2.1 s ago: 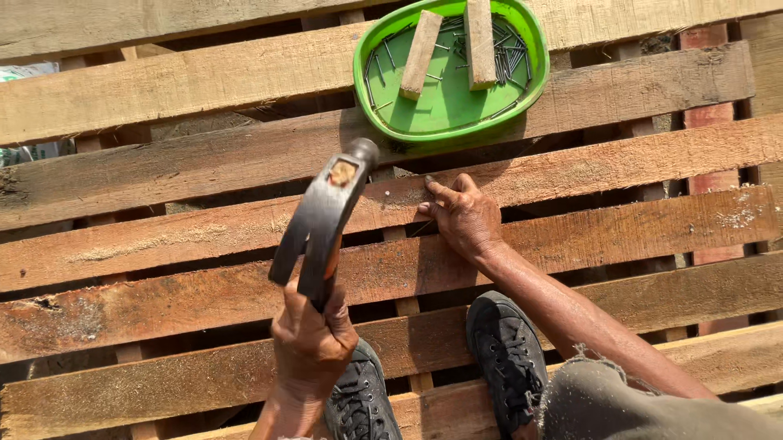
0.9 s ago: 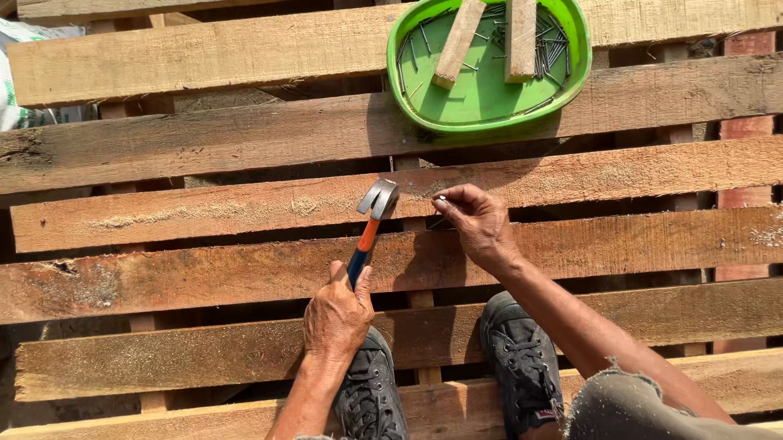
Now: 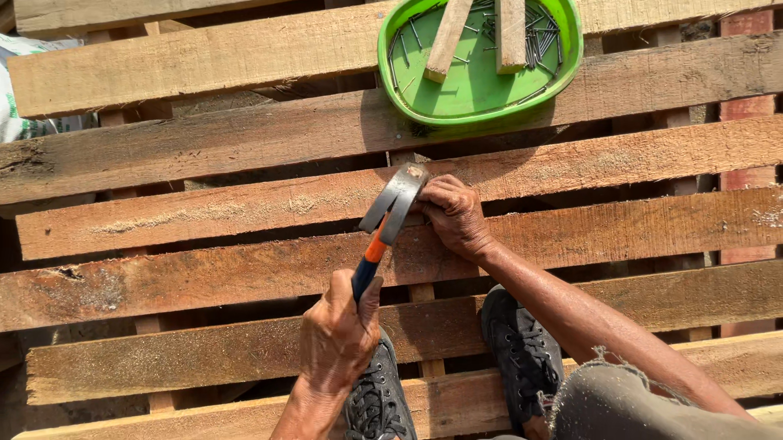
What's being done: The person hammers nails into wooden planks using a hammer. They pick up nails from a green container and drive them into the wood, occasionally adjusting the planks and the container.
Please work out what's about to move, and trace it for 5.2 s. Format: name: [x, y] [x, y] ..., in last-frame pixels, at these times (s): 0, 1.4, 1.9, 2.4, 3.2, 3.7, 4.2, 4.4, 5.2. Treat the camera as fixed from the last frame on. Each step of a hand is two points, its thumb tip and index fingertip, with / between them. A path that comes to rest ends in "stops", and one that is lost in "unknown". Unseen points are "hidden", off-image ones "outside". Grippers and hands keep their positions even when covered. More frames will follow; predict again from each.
claw hammer with orange and blue handle: [378, 244] [383, 234] [383, 232] [315, 250] [120, 218] [122, 148] [120, 141] [78, 99] [96, 59]
green plastic container of nails: [480, 53] [480, 53] [480, 53] [473, 55] outside outside outside stops
left hand: [377, 292]/[358, 293] [374, 279]/[353, 282] [376, 284]/[350, 284] [316, 290]/[306, 288] [130, 258]/[122, 275] [127, 190]/[113, 210] [129, 166]/[136, 203] [82, 127]/[94, 170] [98, 95]/[103, 123]
right hand: [413, 206]/[417, 209] [443, 195]/[439, 182] [486, 135]/[503, 148] [493, 116]/[503, 109] outside outside outside outside outside

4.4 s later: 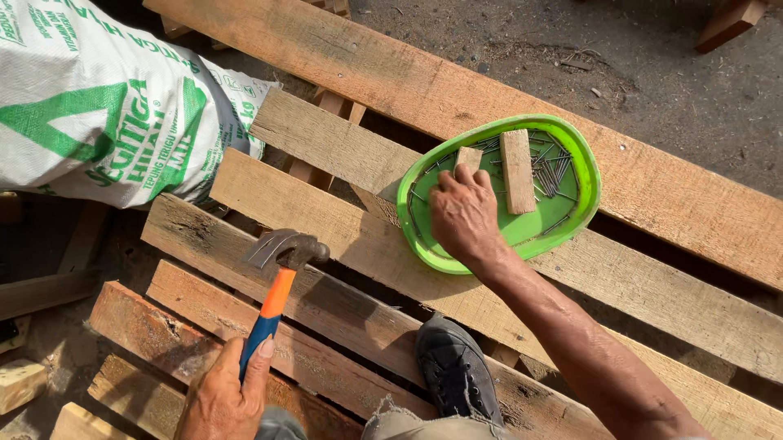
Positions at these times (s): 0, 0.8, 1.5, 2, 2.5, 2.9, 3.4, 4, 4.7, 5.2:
claw hammer with orange and blue handle: [278, 292] [305, 218] [288, 240] [241, 192] [272, 134] [270, 137] [244, 119] [275, 155] [242, 156] [267, 174]
steel nail: hidden hidden [389, 172] [321, 118] [319, 120] stops
steel nail: hidden hidden hidden hidden hidden hidden hidden [336, 111] [296, 137] [290, 140]
left hand: [271, 344]/[258, 373] [291, 261]/[280, 276] [273, 279]/[264, 292] [233, 234]/[231, 251] [255, 179]/[241, 183] [256, 178]/[248, 186] [237, 170]/[230, 179] [263, 194]/[256, 188] [237, 198]/[231, 208] [256, 216]/[236, 221]
right hand: [441, 203]/[449, 212] [419, 200]/[442, 202] [387, 165]/[384, 167] [314, 117]/[310, 114] [313, 115]/[317, 125] [314, 118]/[318, 125] [342, 114]/[336, 114] [345, 115]/[342, 118] [304, 139]/[302, 137] [314, 151]/[311, 154]

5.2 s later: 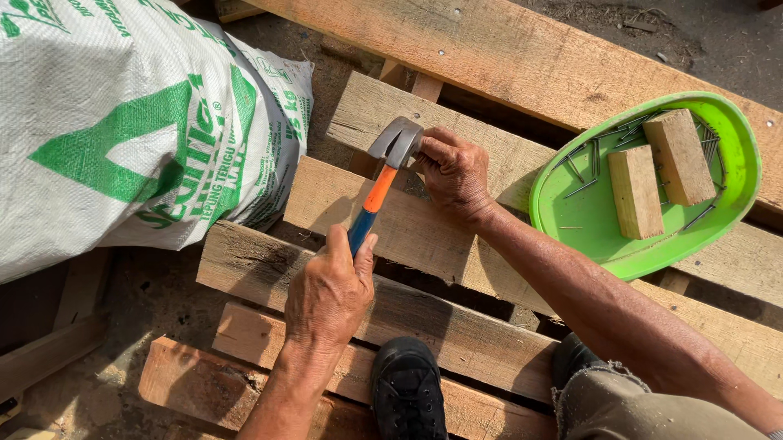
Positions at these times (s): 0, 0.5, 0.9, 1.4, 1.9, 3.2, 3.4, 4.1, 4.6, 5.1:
claw hammer with orange and blue handle: [380, 188] [396, 187] [366, 184] [364, 214] [373, 179] [333, 263] [324, 248] [359, 267] [338, 250] [350, 247]
steel nail: hidden hidden hidden [529, 172] [452, 184] [394, 197] [384, 199] stops
steel nail: hidden hidden hidden hidden hidden hidden hidden hidden [658, 263] [485, 285]
left hand: [374, 245]/[344, 254] [385, 249]/[358, 255] [367, 249]/[342, 255] [371, 249]/[349, 242] [361, 241]/[339, 241] [342, 318]/[321, 312] [332, 313]/[305, 328] [365, 314]/[341, 321] [360, 306]/[336, 322] [355, 297]/[334, 307]
right hand: [413, 148]/[411, 153] [594, 174]/[593, 166] [584, 177]/[593, 179] [527, 180]/[532, 171] [443, 196]/[443, 196] [599, 217]/[584, 197] [600, 208]/[581, 185] [562, 177]/[572, 182] [609, 215]/[596, 200] [455, 252]/[459, 250]

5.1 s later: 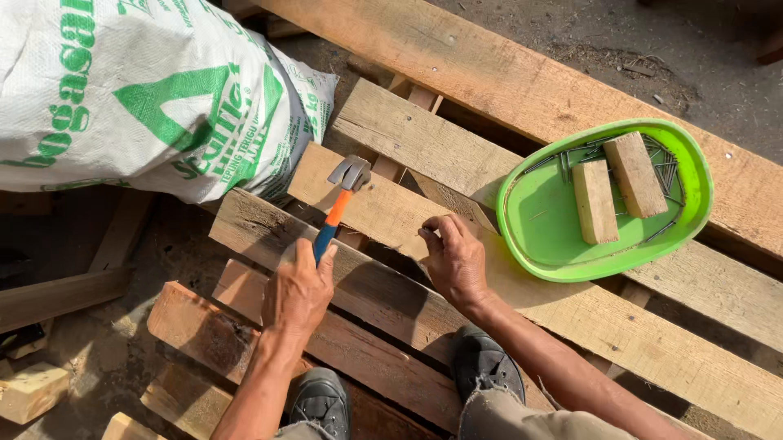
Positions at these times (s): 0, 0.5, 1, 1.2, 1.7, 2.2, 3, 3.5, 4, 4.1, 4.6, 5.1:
claw hammer with orange and blue handle: [338, 207] [330, 204] [289, 249] [312, 253] [330, 247] [313, 217] [301, 233] [298, 244] [297, 269] [321, 240] [313, 225] [294, 244]
green plastic container of nails: [604, 199] [604, 199] [604, 199] [604, 199] [604, 199] [610, 184] [489, 236] [489, 236] [489, 236] [489, 236] [479, 241] [463, 274]
steel nail: [427, 230] [405, 213] [363, 205] hidden hidden hidden [354, 208] stops
left hand: [335, 248]/[318, 256] [321, 251]/[306, 261] [290, 296]/[272, 305] [308, 294]/[287, 291] [316, 290]/[296, 283] [304, 280]/[278, 277] [298, 288]/[284, 290] [303, 291]/[275, 285] [311, 293]/[292, 289] [314, 286]/[300, 287] [292, 271]/[287, 267] [306, 284]/[291, 285]
right hand: [426, 223]/[430, 221] [398, 210]/[401, 209] [355, 208]/[358, 206] [361, 211]/[359, 208] [353, 216]/[360, 206] [499, 218]/[515, 205] [436, 250]/[441, 232] [451, 222]/[447, 219] [449, 234]/[448, 231] [441, 242]/[444, 243] [405, 292]/[409, 294] [396, 355]/[389, 346]

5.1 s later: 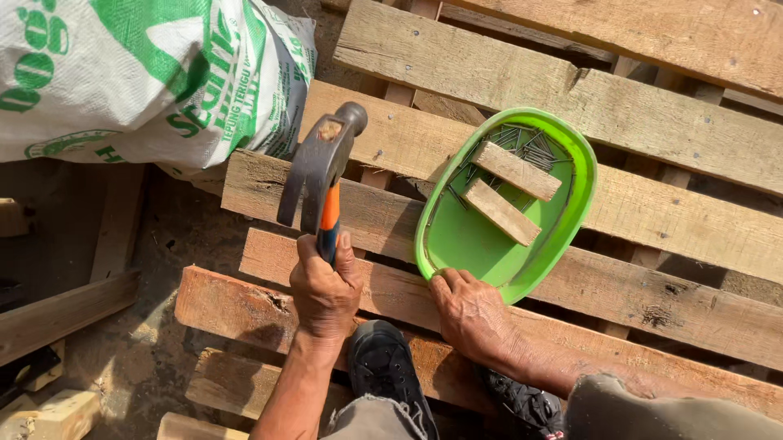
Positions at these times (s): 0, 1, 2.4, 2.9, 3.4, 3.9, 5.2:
claw hammer with orange and blue handle: [328, 202] [353, 200] [342, 258] [345, 250] [344, 243] [365, 294] [343, 258]
steel nail: hidden [437, 266] hidden hidden hidden [361, 226] [361, 226]
left hand: [349, 242]/[332, 248] [357, 248]/[338, 261] [342, 302]/[316, 313] [341, 300]/[314, 296] [346, 304]/[323, 313] [353, 319]/[334, 319] [334, 299]/[326, 300]
right hand: [453, 304]/[443, 296] [434, 274]/[425, 250] [384, 208]/[384, 215] [406, 217]/[399, 208] [452, 211]/[467, 212] [461, 229]/[456, 205] [403, 262]/[406, 257]

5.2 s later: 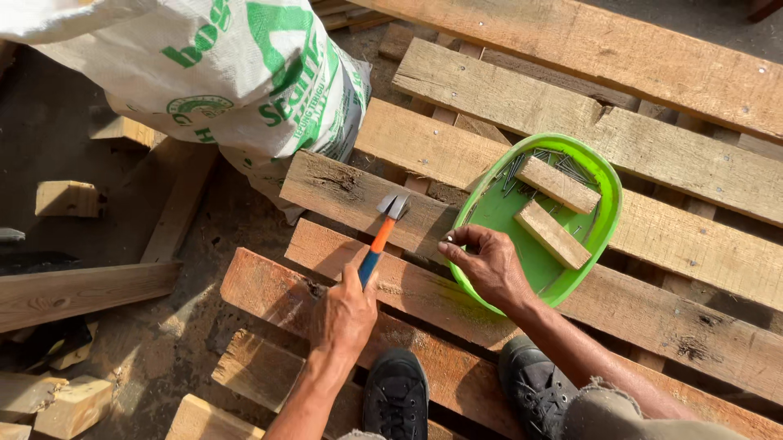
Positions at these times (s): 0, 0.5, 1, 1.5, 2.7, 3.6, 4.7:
claw hammer with orange and blue handle: [382, 236] [352, 231] [365, 268] [367, 256] [353, 259] [362, 266] [352, 304]
steel nail: [450, 240] [410, 229] [402, 228] [393, 228] stops
steel nail: hidden hidden hidden hidden [411, 299] [421, 270] hidden
left hand: [370, 272]/[361, 276] [357, 274]/[342, 285] [367, 305]/[345, 303] [363, 300]/[339, 311] [355, 284]/[337, 278] [358, 306]/[343, 306] [343, 348]/[327, 350]
right hand: [438, 241]/[441, 238] [406, 225]/[413, 225] [397, 223]/[407, 230] [438, 251]/[443, 239] [412, 299]/[408, 299] [415, 277]/[412, 274] [404, 289]/[403, 278]

